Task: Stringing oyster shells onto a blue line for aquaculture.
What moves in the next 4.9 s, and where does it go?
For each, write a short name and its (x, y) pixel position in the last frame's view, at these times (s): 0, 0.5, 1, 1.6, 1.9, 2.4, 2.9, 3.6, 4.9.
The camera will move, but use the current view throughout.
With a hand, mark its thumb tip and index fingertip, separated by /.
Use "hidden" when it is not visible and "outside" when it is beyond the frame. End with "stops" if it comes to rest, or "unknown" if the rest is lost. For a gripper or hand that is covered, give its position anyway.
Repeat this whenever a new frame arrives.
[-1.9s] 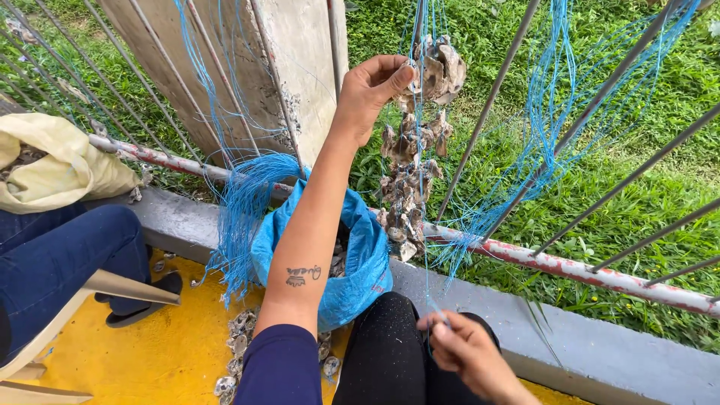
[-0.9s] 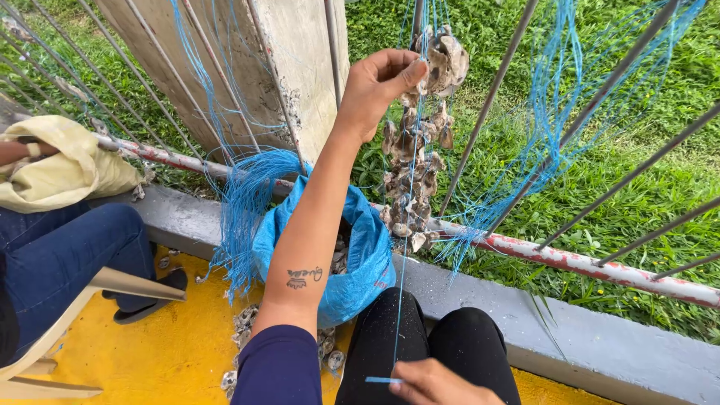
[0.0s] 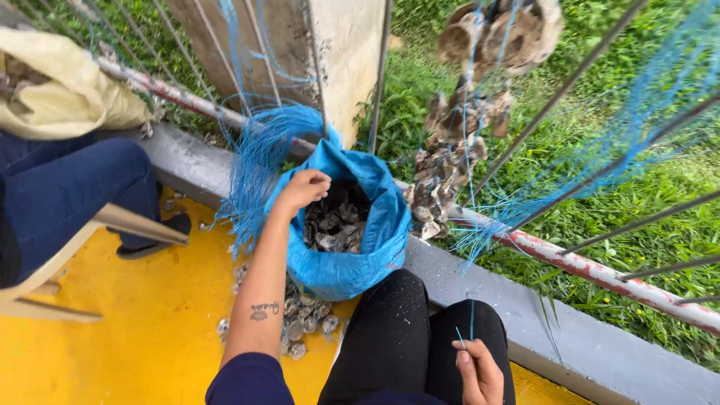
blue stringing line: (469, 174) (473, 188) (474, 189) (476, 185) (471, 182) (464, 177) (445, 174) (432, 140) (423, 149)
round grey-white oyster shell: hidden hidden hidden hidden hidden (352, 186) (355, 185) (421, 193) (470, 230)
left hand: (328, 183)/(329, 182) (335, 215)/(333, 210) (323, 212)/(323, 208) (332, 222)/(329, 214) (330, 210)/(332, 204) (340, 184)/(348, 187) (341, 179)/(365, 185) (394, 180)/(427, 188) (455, 227)/(461, 222)
right hand: (463, 353)/(457, 346) (459, 357)/(456, 347) (461, 359)/(458, 349) (457, 361)/(455, 353) (457, 360)/(455, 350) (467, 341)/(467, 328) (478, 316)/(474, 306) (482, 231)/(488, 226) (487, 231)/(498, 223)

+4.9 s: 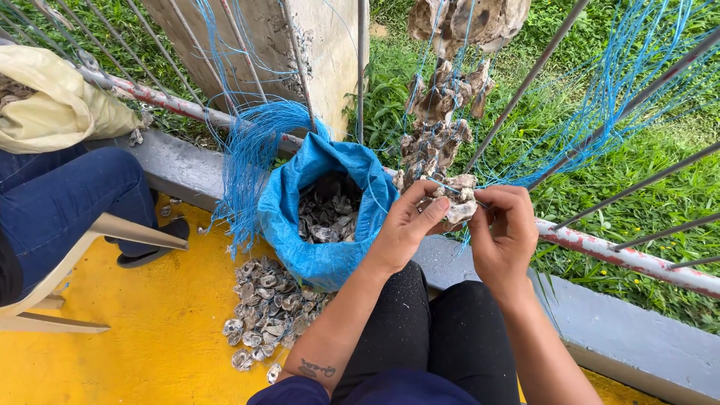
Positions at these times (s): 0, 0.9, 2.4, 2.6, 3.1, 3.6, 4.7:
blue stringing line: (405, 129) (370, 157) (433, 196) (433, 198) (445, 202) hidden (456, 87)
round grey-white oyster shell: (456, 206) (456, 214) (406, 159) (402, 134) (424, 122) (430, 125) (422, 123)
left hand: (442, 203)/(447, 199) (463, 244)/(462, 193) (422, 165)/(413, 138) (418, 140)/(409, 117) (440, 127)/(435, 104) (446, 129)/(437, 109) (439, 124)/(429, 111)
right hand: (472, 204)/(481, 196) (439, 238)/(441, 236) (520, 372)/(505, 371) (505, 378)/(491, 380) outside unknown

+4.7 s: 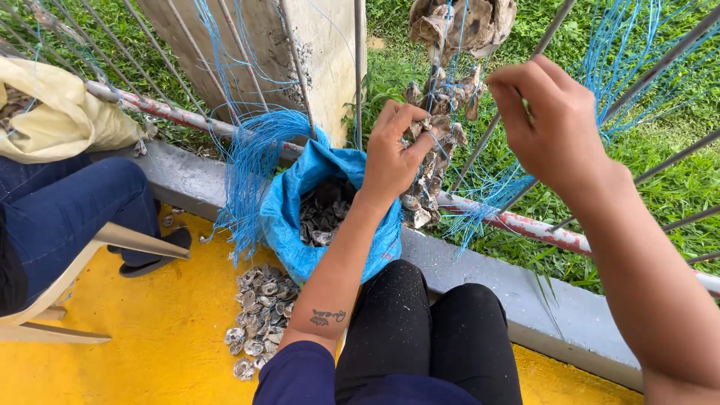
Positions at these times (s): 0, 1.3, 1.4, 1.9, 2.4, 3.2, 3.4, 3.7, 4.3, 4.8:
blue stringing line: (448, 96) (437, 104) (436, 104) (436, 85) (447, 80) (439, 188) (443, 190) (442, 192) (441, 192) (441, 183)
round grey-white oyster shell: (417, 130) (409, 120) (408, 120) (417, 123) (421, 129) (423, 129) (426, 131) (430, 128) (433, 142) (422, 141)
left hand: (434, 132)/(424, 120) (420, 124)/(409, 111) (419, 124)/(408, 111) (431, 125)/(420, 112) (437, 130)/(428, 118) (445, 130)/(436, 120) (447, 132)/(441, 120) (450, 132)/(445, 119) (447, 149)/(444, 134) (434, 149)/(429, 131)
right hand: (498, 86)/(499, 83) (453, 93)/(447, 70) (452, 96)/(446, 72) (446, 99)/(447, 82) (441, 192)/(438, 177) (436, 317)/(432, 302) (440, 336)/(440, 349) (428, 358)/(438, 370) (424, 344)/(435, 354) (439, 341)/(439, 336)

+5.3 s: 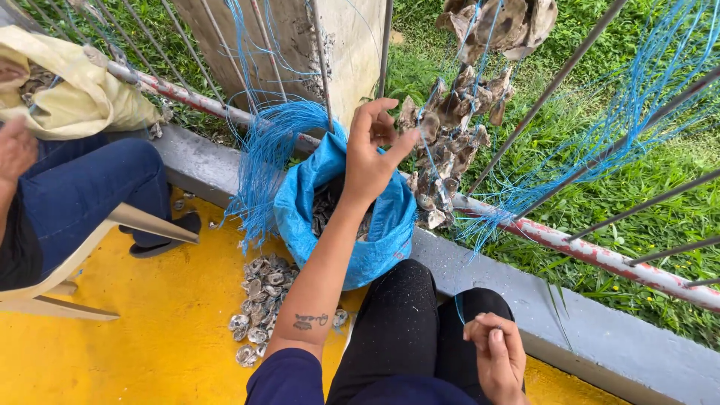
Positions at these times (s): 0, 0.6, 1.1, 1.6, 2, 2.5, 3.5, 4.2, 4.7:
blue stringing line: (439, 186) (444, 166) (456, 166) (456, 165) (456, 166) (457, 165) (459, 166) (448, 156) (450, 156)
round grey-white oyster shell: (413, 118) (433, 107) stops
left hand: (412, 134)/(393, 106) (347, 178)/(344, 174) (333, 199)/(330, 194) (343, 207)/(338, 201) (354, 223)/(338, 199) (350, 217)/(341, 201) (350, 205)/(346, 203) (361, 175)/(359, 164) (353, 168)/(351, 168)
right hand: (495, 333)/(482, 320) (496, 326)/(488, 314) (491, 324)/(482, 315) (489, 322)/(480, 313) (486, 322)/(477, 314) (484, 324)/(475, 315) (481, 320)/(471, 314) (487, 307)/(478, 299) (482, 301)/(473, 296)

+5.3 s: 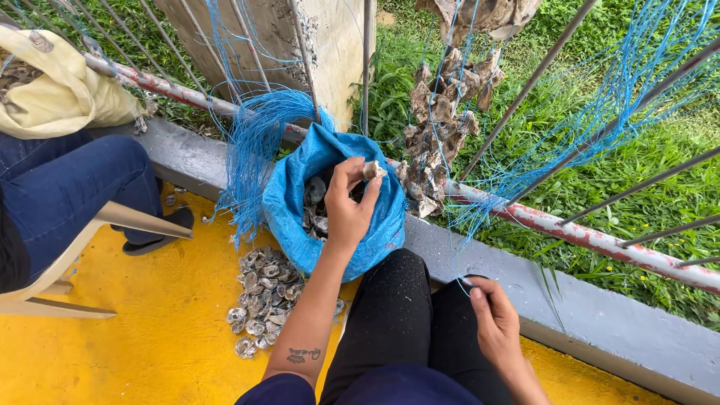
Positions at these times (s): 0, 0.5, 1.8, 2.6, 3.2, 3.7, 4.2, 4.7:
blue stringing line: (440, 155) (419, 181) (424, 161) (422, 160) (420, 158) (423, 159) (426, 160) (409, 157)
small white oyster shell: (374, 171) (402, 193) (449, 206) (445, 208) (452, 212) (457, 217) (456, 228) (445, 234)
left hand: (378, 179)/(363, 160) (392, 194)/(395, 177) (431, 194)/(457, 193) (428, 195)/(454, 199) (442, 208)/(449, 192) (446, 212)/(456, 197) (454, 223)/(459, 208) (458, 242)/(448, 220)
right hand: (473, 293)/(466, 286) (469, 263)/(463, 257) (479, 227)/(479, 220) (470, 225)/(471, 220) (474, 232)/(482, 199) (476, 236)/(485, 222) (465, 248)/(466, 222) (467, 241)/(470, 234)

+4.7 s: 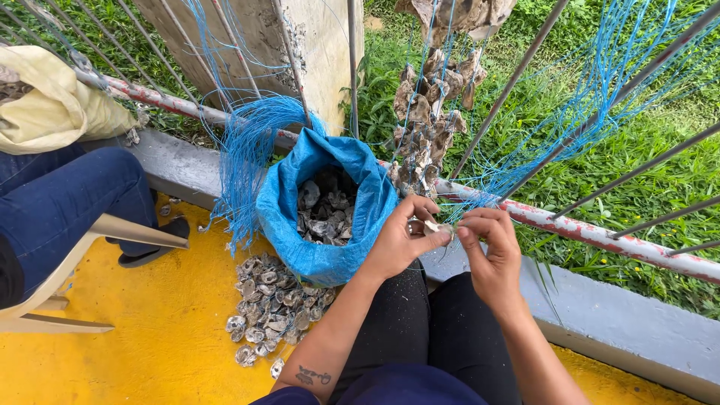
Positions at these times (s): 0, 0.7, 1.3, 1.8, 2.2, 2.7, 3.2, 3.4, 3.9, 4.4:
blue stringing line: (396, 155) (379, 149) (398, 175) (413, 176) (417, 170) (409, 160) (409, 161) (415, 161) (414, 148) (430, 154)
small white oyster shell: (434, 228) (425, 221) (413, 209) (407, 197) (406, 181) (398, 174) (394, 188) (400, 194) (394, 195) (406, 196)
left hand: (447, 236)/(437, 215) (433, 231)/(430, 220) (404, 213)/(400, 211) (411, 199)/(407, 199) (415, 181)/(412, 173) (406, 169)/(408, 160) (402, 191)/(402, 186) (407, 198)/(406, 190) (403, 199)/(405, 190) (414, 197)/(416, 190)
right hand: (456, 235)/(458, 228) (472, 277)/(475, 273) (459, 316)/(459, 313) (451, 345)/(449, 345) (455, 341)/(453, 342) (458, 336)/(456, 336) (486, 236)/(479, 230) (456, 195)/(454, 187) (429, 177)/(407, 159) (443, 194)/(432, 173)

